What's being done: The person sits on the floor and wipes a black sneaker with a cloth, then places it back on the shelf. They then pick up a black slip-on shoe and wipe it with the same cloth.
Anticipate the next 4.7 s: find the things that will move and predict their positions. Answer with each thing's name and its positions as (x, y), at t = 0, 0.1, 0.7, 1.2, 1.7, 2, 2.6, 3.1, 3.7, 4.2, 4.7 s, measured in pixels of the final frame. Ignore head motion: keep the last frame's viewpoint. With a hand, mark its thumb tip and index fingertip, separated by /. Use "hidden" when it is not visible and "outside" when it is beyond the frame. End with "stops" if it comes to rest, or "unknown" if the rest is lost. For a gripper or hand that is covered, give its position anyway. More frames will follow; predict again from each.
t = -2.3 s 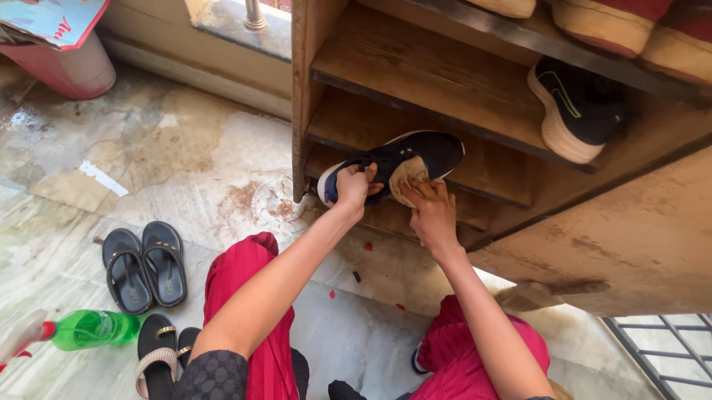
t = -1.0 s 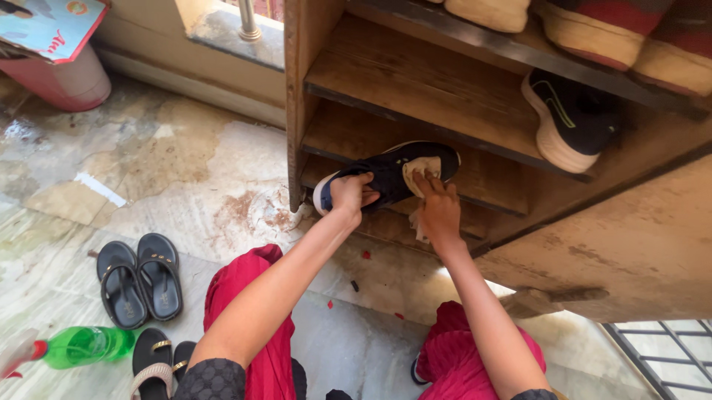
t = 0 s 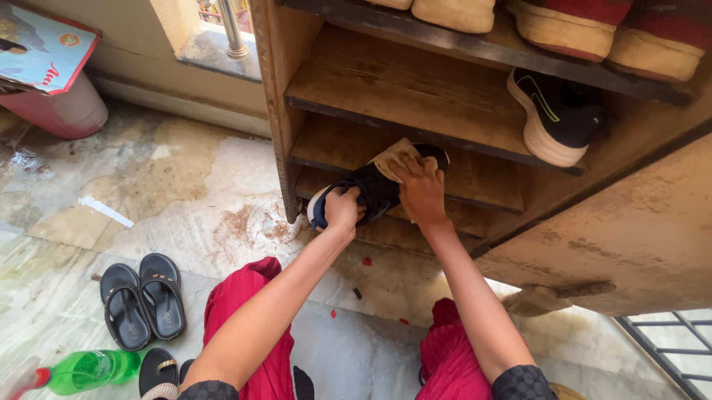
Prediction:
beige wiping cloth: (397, 160) (397, 159) (427, 194) (438, 187) (416, 164) (426, 174) (409, 206) (392, 222) (401, 196) (387, 203) (391, 205)
left hand: (356, 187)/(354, 188) (356, 187)/(353, 186) (362, 183)/(363, 187) (369, 182)/(368, 188) (377, 192)/(364, 191) (378, 190)/(364, 192) (376, 188)/(366, 184) (386, 195)/(372, 185) (381, 191)/(370, 182) (376, 187)/(364, 173) (378, 188)/(368, 178)
right hand: (406, 183)/(390, 161) (406, 182)/(390, 159) (432, 207)/(421, 182) (448, 196)/(437, 171) (426, 181)/(407, 156) (434, 181)/(427, 152) (411, 199)/(419, 184) (402, 209)/(399, 194) (402, 199)/(408, 170) (391, 214)/(390, 181) (393, 218)/(394, 185)

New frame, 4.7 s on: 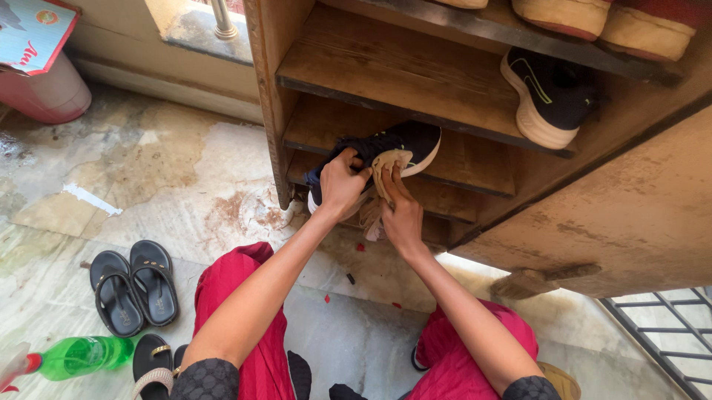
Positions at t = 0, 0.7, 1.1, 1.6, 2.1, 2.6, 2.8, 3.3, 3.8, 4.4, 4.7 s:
beige wiping cloth: (382, 186) (381, 185) (379, 195) (417, 155) (378, 186) (440, 165) (424, 165) (423, 175) (383, 203) (430, 197) (430, 181)
left hand: (369, 169)/(359, 159) (368, 170)/(356, 158) (361, 165)/(347, 151) (369, 171)/(361, 162) (359, 164)/(347, 154) (366, 178)/(357, 158) (366, 178)/(357, 160) (364, 180)/(359, 167) (371, 177)/(361, 164) (371, 180)/(360, 164) (375, 183)/(366, 166)
right hand: (384, 199)/(384, 166) (382, 203)/(384, 168) (386, 211)/(377, 187) (420, 170)/(415, 139) (375, 200)/(379, 167) (448, 172)/(448, 141) (432, 173)/(427, 138) (418, 184)/(436, 149) (387, 201)/(400, 172) (445, 184)/(451, 158) (438, 172)/(436, 143)

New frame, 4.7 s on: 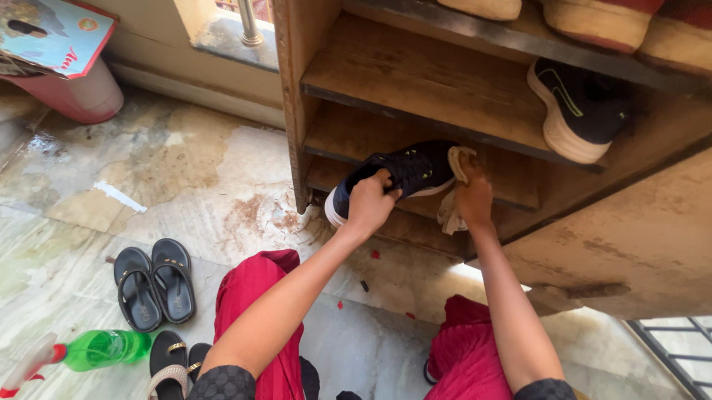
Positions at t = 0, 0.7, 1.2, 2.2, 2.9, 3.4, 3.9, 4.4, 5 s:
beige wiping cloth: (455, 190) (411, 223) (453, 222) (433, 194) (410, 261) (437, 231) (399, 201) (374, 221) (437, 188)
left hand: (399, 191)/(391, 173) (403, 188)/(393, 174) (394, 180)/(383, 170) (405, 187)/(395, 179) (408, 181)/(395, 170) (404, 179)/(390, 167) (387, 169)/(379, 167) (369, 159)/(365, 161) (389, 169)/(379, 164)
right hand: (464, 181)/(463, 152) (420, 208)/(426, 184) (460, 209)/(466, 177) (443, 185)/(449, 156) (412, 239)/(408, 218) (443, 213)/(449, 186) (400, 213)/(400, 180) (390, 244)/(372, 214) (445, 184)/(451, 151)

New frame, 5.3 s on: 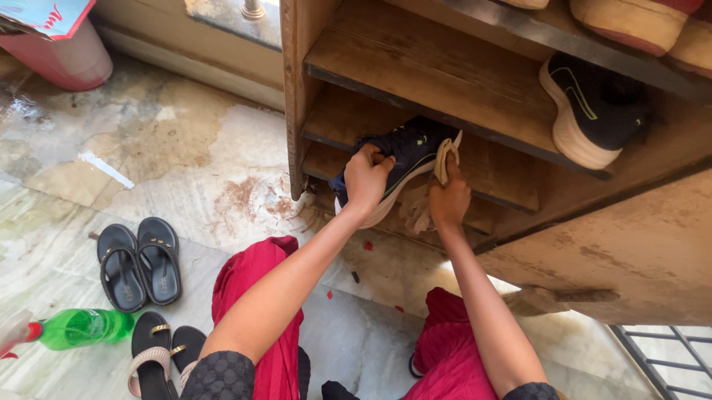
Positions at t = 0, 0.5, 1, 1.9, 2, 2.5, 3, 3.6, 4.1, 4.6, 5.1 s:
black sneaker with white sole: (395, 164) (399, 165) (400, 164) (404, 164) (402, 163) (406, 156) (407, 156) (402, 157) stops
beige wiping cloth: (429, 188) (403, 215) (402, 253) (415, 198) (403, 209) (383, 248) (410, 221) (410, 204) (400, 213) (405, 238) (437, 190)
left hand: (392, 158)/(382, 153) (390, 159)/(379, 153) (387, 160)/(376, 152) (399, 160)/(389, 153) (398, 160)/(388, 154) (414, 169)/(408, 153) (396, 179)/(397, 174) (401, 183)/(399, 181) (398, 177)/(394, 180) (397, 173)/(394, 172) (401, 189)/(398, 187)
right hand: (437, 182)/(451, 151) (406, 202)/(415, 175) (396, 226)/(396, 207) (418, 190)/(431, 164) (407, 196)/(418, 171) (390, 215)/(394, 202) (423, 201)/(436, 178) (415, 198)/(425, 166) (403, 209)/(409, 176) (411, 220)/(409, 196) (450, 174)/(464, 147)

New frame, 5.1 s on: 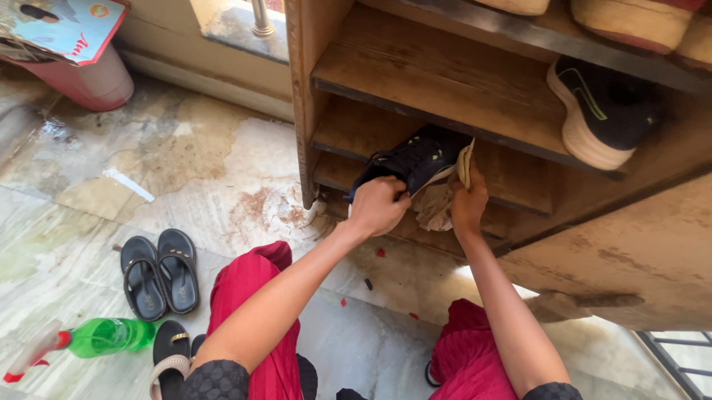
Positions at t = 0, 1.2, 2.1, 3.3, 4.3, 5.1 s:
black sneaker with white sole: (407, 169) (407, 171) (404, 166) (397, 163) (387, 170) (396, 170)
beige wiping cloth: (444, 197) (431, 244) (411, 216) (419, 193) (418, 217) (421, 192)
left hand: (406, 196)/(403, 195) (405, 188)/(398, 186) (410, 179)/(404, 177) (401, 170)/(393, 173) (378, 158)/(371, 160) (391, 163)/(385, 166)
right hand: (456, 180)/(470, 153) (434, 217)/(432, 204) (414, 209)/(422, 181) (419, 196)/(421, 164) (429, 227)/(413, 200) (423, 198)/(421, 168)

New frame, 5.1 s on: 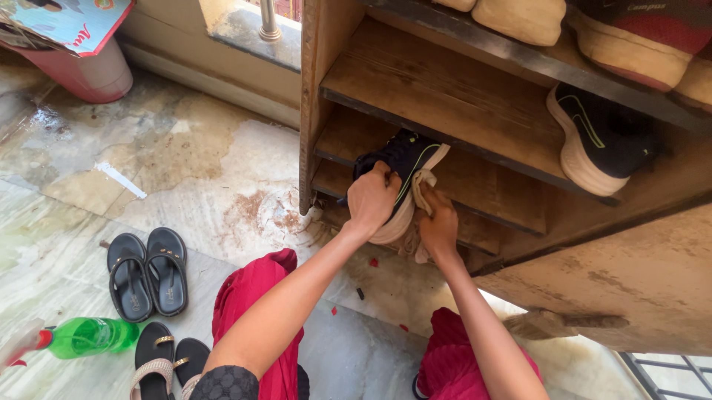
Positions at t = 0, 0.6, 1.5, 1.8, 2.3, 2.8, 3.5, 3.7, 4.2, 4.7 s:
black sneaker with white sole: (398, 181) (397, 182) (405, 182) (403, 183) (408, 184) (417, 175) (418, 177) (421, 177) (417, 175) (415, 172)
beige wiping cloth: (422, 203) (411, 245) (424, 230) (422, 245) (422, 272) (415, 264) (433, 249) (431, 257) (442, 290) (447, 241)
left hand: (394, 174)/(387, 176) (392, 177)/(386, 177) (420, 195)/(412, 192) (421, 191)/(413, 190) (427, 183)/(419, 187) (441, 220)/(433, 207) (430, 225)/(423, 210) (432, 219)/(426, 206) (432, 223)/(430, 210) (435, 228)/(433, 216)
right hand: (423, 210)/(422, 180) (415, 246)/(414, 215) (429, 222)/(431, 194) (424, 241)/(426, 214) (439, 262)/(446, 237) (437, 249)/(434, 231) (446, 224)/(440, 212) (444, 233)/(441, 223) (445, 256)/(442, 255) (455, 214)/(449, 209)

